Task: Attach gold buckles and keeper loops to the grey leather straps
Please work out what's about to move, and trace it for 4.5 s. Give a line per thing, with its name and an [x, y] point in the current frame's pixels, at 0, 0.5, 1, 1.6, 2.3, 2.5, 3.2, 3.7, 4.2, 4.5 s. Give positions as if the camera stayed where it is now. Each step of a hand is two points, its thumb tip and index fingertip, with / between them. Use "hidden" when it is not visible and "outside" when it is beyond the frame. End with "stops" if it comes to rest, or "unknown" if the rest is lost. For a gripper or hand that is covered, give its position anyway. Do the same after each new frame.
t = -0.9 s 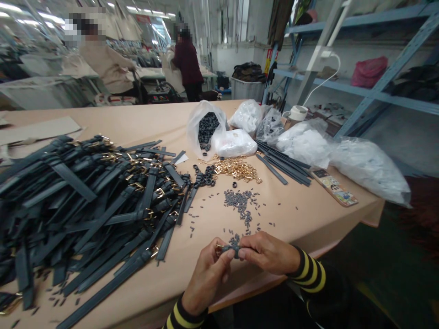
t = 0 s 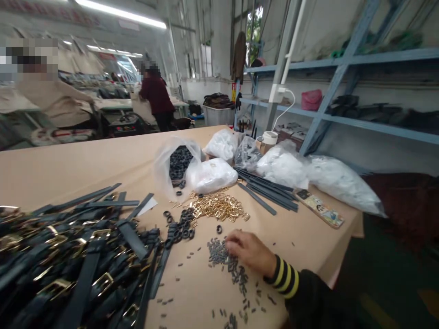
grey leather strap: [257, 199] [258, 201] [244, 267] outside outside outside outside [264, 288] [262, 299] outside
small dark keeper loop: [219, 229] [219, 229] [219, 229] [219, 229] [219, 229] [219, 229] [219, 229] [222, 248] [226, 277] [237, 313]
right hand: [227, 244]/[225, 247] [260, 206]/[263, 205] [245, 268]/[246, 268] outside outside outside outside [247, 268]/[246, 281] [243, 286]/[247, 305] [253, 326]/outside

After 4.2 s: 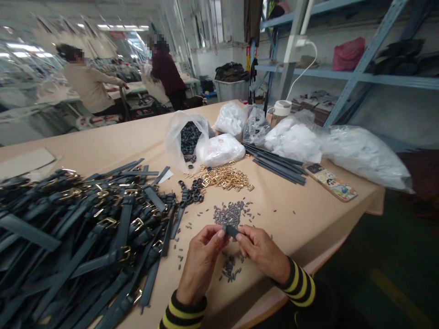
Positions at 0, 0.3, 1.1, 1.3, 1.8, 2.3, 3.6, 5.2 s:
grey leather strap: [252, 245] [259, 265] [258, 251] [259, 230] [260, 218] [263, 222] [256, 296] [240, 288]
small dark keeper loop: [225, 229] [232, 253] [235, 239] [241, 220] hidden hidden hidden hidden
gold buckle: hidden hidden hidden hidden hidden [220, 174] [222, 281] hidden
left hand: [225, 233]/[225, 232] [234, 258]/[233, 256] [234, 230]/[235, 238] [240, 210]/[240, 216] [231, 193]/[233, 194] [221, 179]/[222, 180] [223, 290]/[227, 283] [213, 292]/[220, 296]
right hand: [238, 236]/[240, 249] [243, 261]/[251, 273] [240, 243]/[238, 249] [244, 222]/[243, 229] [246, 208]/[247, 216] [246, 207]/[246, 212] [235, 278]/[234, 281] [230, 298]/[232, 296]

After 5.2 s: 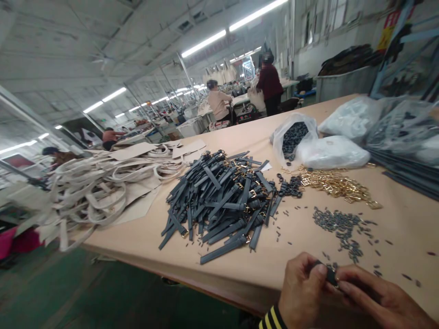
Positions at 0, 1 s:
grey leather strap: [357, 286] [345, 286]
left hand: [325, 265]/[329, 276] [312, 259]/[316, 268]

